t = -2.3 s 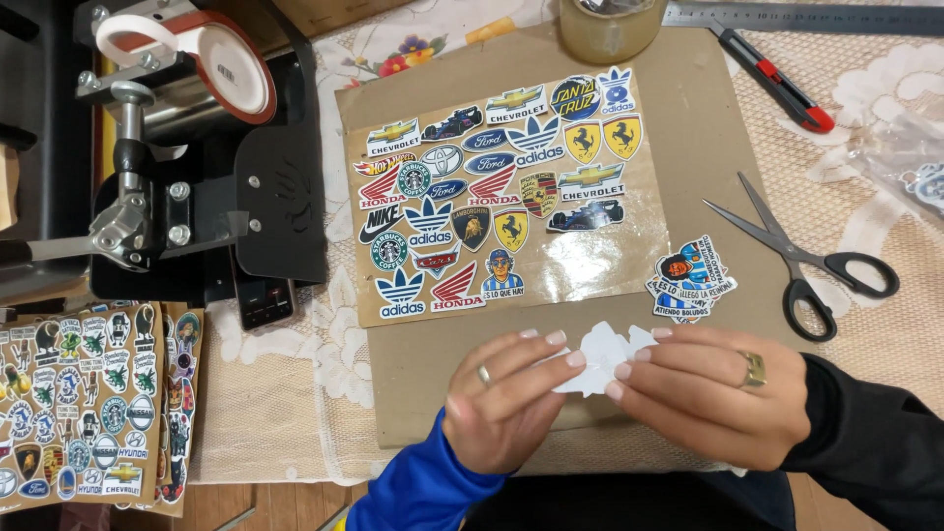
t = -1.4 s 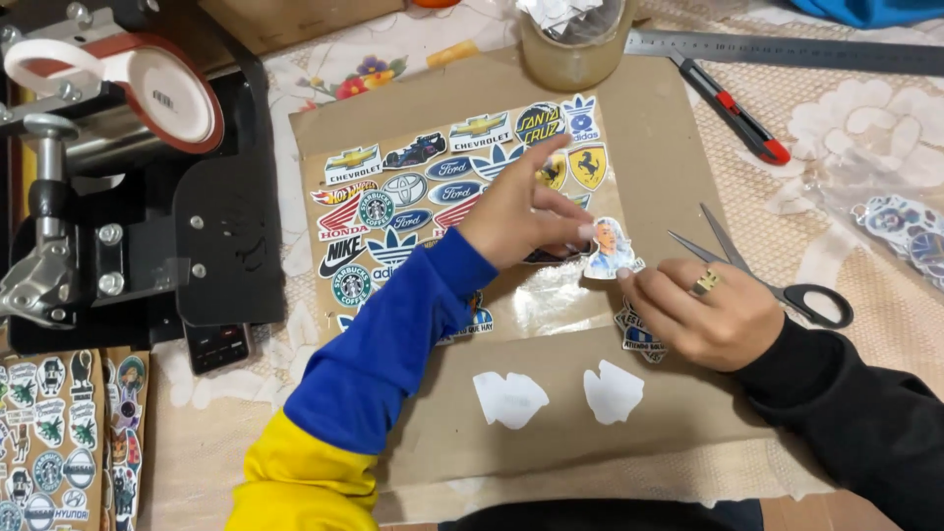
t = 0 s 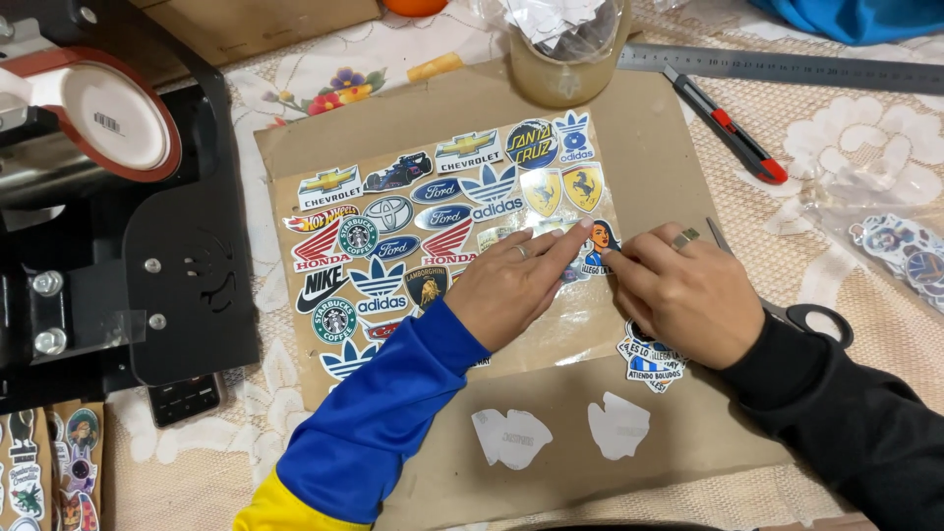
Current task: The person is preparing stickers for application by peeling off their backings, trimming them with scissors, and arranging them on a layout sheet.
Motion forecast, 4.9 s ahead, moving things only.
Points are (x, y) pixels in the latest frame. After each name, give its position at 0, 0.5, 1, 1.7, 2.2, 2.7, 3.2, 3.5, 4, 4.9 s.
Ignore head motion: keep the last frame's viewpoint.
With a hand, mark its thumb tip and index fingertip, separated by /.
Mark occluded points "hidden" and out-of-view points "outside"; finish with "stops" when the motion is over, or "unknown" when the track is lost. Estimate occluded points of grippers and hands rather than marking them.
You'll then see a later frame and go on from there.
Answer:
woman sticker, 'Usala es gratis': (618, 426) (618, 426) (618, 426) (618, 426) (618, 426) (618, 426) (618, 426) (615, 425) (598, 413) (560, 463)
left hand: (560, 273)/(587, 222) (418, 177)/(371, 111) (479, 244)/(506, 225) (553, 427)/(590, 375) (578, 447)/(555, 337) (583, 472)/(611, 408) (528, 406)/(519, 330) (520, 395)/(531, 355) (563, 460)/(553, 384) (560, 453)/(555, 458)
right hand: (615, 273)/(610, 260) (655, 236)/(647, 225) (700, 210)/(692, 201) (617, 384)/(613, 375) (629, 378)/(619, 371) (653, 432)/(620, 413) (654, 422)/(639, 411) (646, 461)/(620, 418) (680, 465)/(609, 407) (576, 484)/(589, 459)

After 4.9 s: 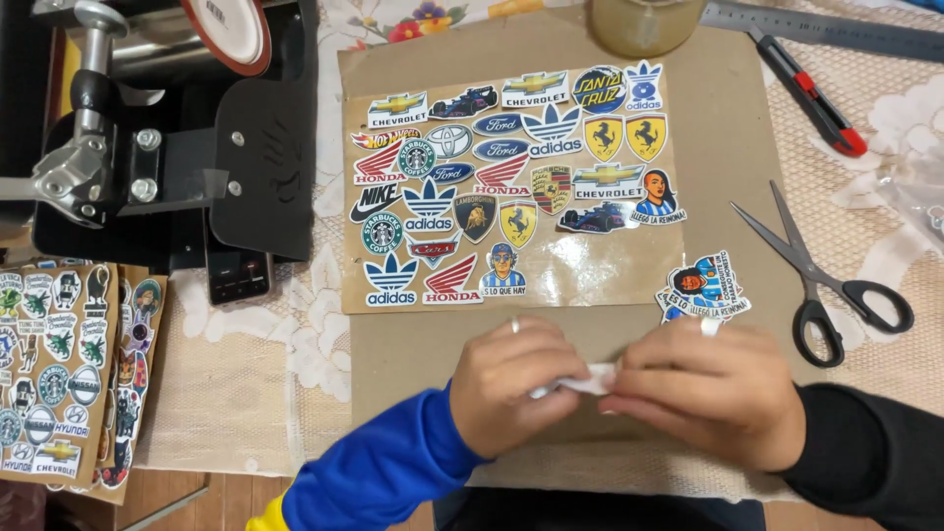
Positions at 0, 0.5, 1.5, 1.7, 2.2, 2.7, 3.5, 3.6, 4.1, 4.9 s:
woman sticker, 'Usala es gratis': (587, 382) (554, 255) (557, 251) (569, 246) (548, 250) stops
strip of clear tape: hidden hidden hidden hidden (194, 182) (215, 175) (560, 236) (613, 223) (624, 216) (666, 170)
left hand: (588, 373)/(584, 373) (523, 316)/(515, 311) (586, 328)/(550, 255) (594, 322)/(554, 247) (157, 214)/(181, 186) (200, 147)/(213, 161) (492, 232)/(485, 244) (551, 218)/(550, 226) (595, 208)/(595, 215) (505, 197)/(505, 197)
right hand: (601, 401)/(618, 379) (562, 238)/(558, 204) (569, 224)/(571, 186) (583, 218)/(595, 188) (533, 216)/(536, 203) (558, 218)/(553, 199) (618, 243)/(621, 217) (660, 237)/(665, 202) (643, 224)/(646, 211) (728, 167)/(733, 154)

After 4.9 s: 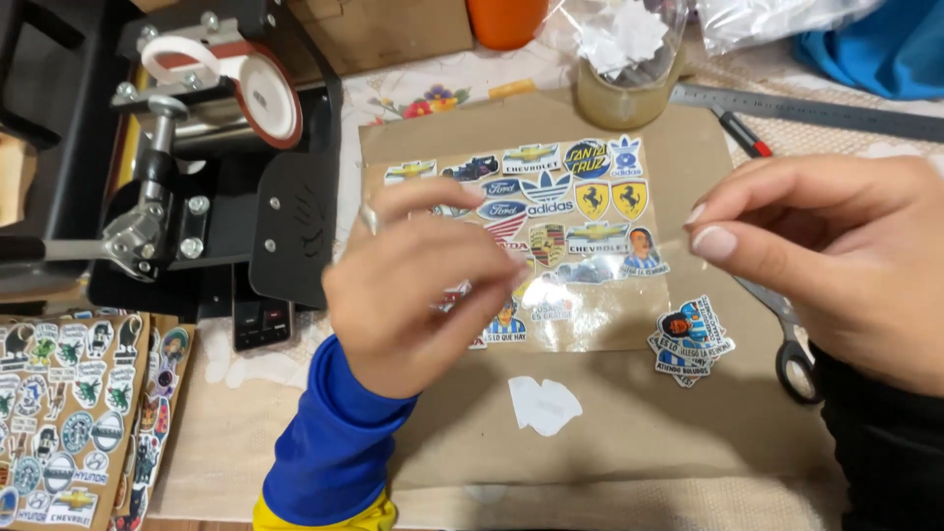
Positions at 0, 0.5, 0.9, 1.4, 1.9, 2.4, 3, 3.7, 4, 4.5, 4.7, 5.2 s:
strip of clear tape: (649, 236) (598, 278) (588, 272) (597, 273) (595, 276) (606, 271) (592, 250) (598, 238) (590, 243) (593, 244) (588, 246) (603, 275)
left hand: (516, 265)/(516, 265) (565, 317)/(579, 331) (546, 307)/(560, 297) (563, 285)/(537, 205) (561, 290)/(567, 266) (559, 290)/(574, 257) (563, 276)/(552, 237) (560, 256)/(557, 241) (558, 253)/(558, 233) (565, 259)/(565, 243) (561, 255)/(555, 240) (573, 280)/(580, 267)
right hand: (699, 234)/(703, 224) (652, 281)/(642, 269) (643, 275)/(635, 265) (629, 297)/(637, 264) (661, 270)/(632, 282) (640, 284)/(636, 256) (637, 252)/(643, 239) (624, 259)/(648, 152) (614, 242)/(625, 234) (628, 257)/(640, 205) (779, 224)/(824, 70) (797, 375)/(806, 303)

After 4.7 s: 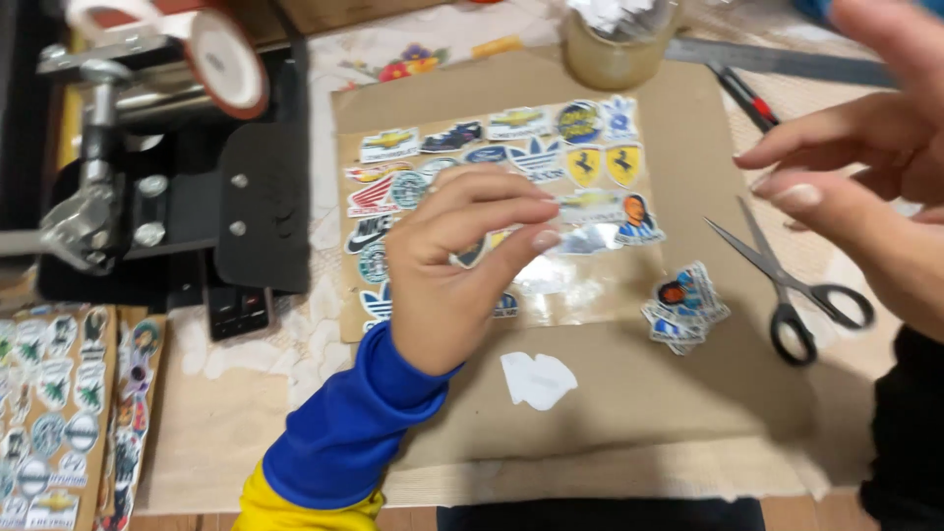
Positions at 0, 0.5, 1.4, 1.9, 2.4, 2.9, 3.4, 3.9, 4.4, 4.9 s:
black-handled scissors: (782, 280) (774, 282) (661, 360) (694, 341) (666, 390) (797, 270) (779, 261) (769, 261) (713, 248) (713, 248)
blonde woman sticker: (547, 382) (547, 382) (547, 382) (547, 382) (547, 382) (547, 382) (556, 373) (525, 339) (557, 307) (586, 285)
strip of clear tape: (587, 215) (602, 246) (625, 286) (622, 267) hidden hidden hidden hidden hidden hidden
left hand: (558, 227)/(551, 210) (570, 253)/(577, 238) (606, 289)/(611, 279) (593, 274)/(610, 266) (618, 313)/(597, 164) (526, 420)/(535, 413) (524, 394)/(554, 394) (512, 360)/(452, 250) (545, 304)/(494, 196) (519, 290)/(470, 205)
right hand: (787, 184)/(845, 7) (789, 336)/(798, 264) (610, 402)/(630, 354) (641, 393)/(661, 346) (733, 490)/(647, 446) (742, 299)/(767, 257) (725, 285)/(762, 247) (789, 294)/(779, 258) (567, 300)/(563, 295) (599, 277)/(597, 249)

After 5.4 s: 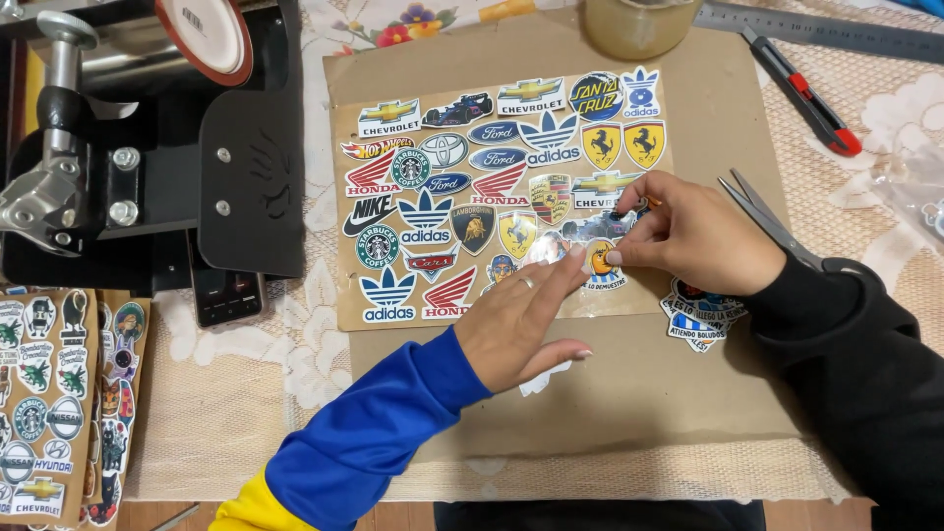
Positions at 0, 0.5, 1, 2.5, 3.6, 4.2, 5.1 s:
black-handled scissors: (782, 236) (782, 236) (782, 236) (860, 258) (698, 396) (739, 492) (839, 295)
left hand: (589, 351)/(578, 255) (593, 348)/(574, 236) (554, 335)/(581, 266) (530, 284)/(542, 264) (611, 345)/(612, 319) (534, 364)/(569, 263) (570, 529)/(523, 443)
right hand: (611, 258)/(622, 219) (604, 241)/(617, 214) (601, 274)/(602, 245) (845, 293)/(868, 233) (622, 432)/(651, 405) outside/(701, 521) (773, 321)/(817, 293)

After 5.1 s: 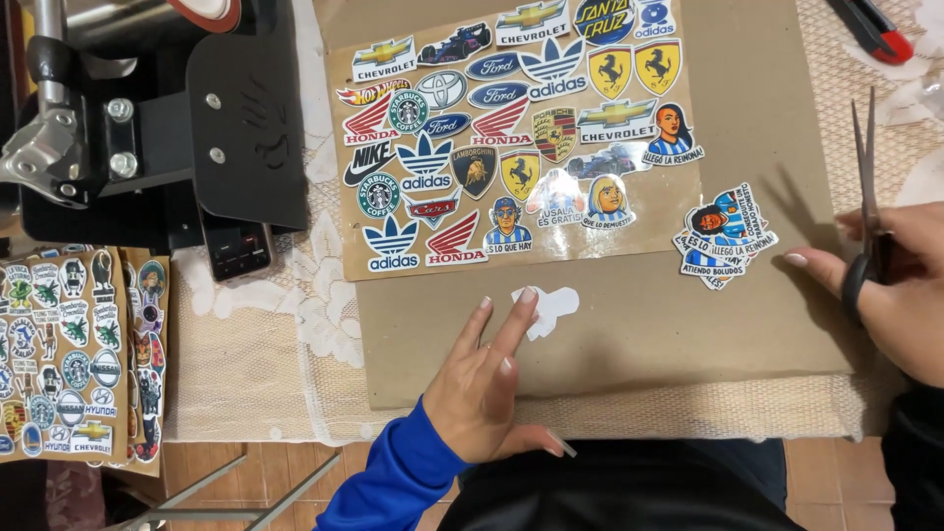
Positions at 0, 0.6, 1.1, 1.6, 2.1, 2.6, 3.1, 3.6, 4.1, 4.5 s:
black-handled scissors: (869, 221) (845, 202) stops
man sticker, 'Pero no tan mal': (547, 310) (547, 310) (538, 310) (536, 312) (555, 320) (716, 150) (681, 190) (672, 190) (669, 190) (672, 179)
left hand: (570, 458)/(514, 369) (518, 517)/(422, 344) (498, 435)/(459, 295) (518, 415)/(478, 284) (453, 397)/(482, 301) (613, 386)/(623, 298) (749, 384)/(764, 277) (736, 333)/(672, 252) (725, 339)/(676, 235) (585, 182)/(583, 175)
right hand: (795, 257)/(846, 224) (612, 349)/(574, 334) (574, 328)/(556, 311) (583, 348)/(529, 301) (578, 324)/(547, 316) (735, 162)/(752, 140) (689, 172)/(664, 100) (661, 180)/(645, 119) (664, 184)/(654, 121) (733, 125)/(755, 72)

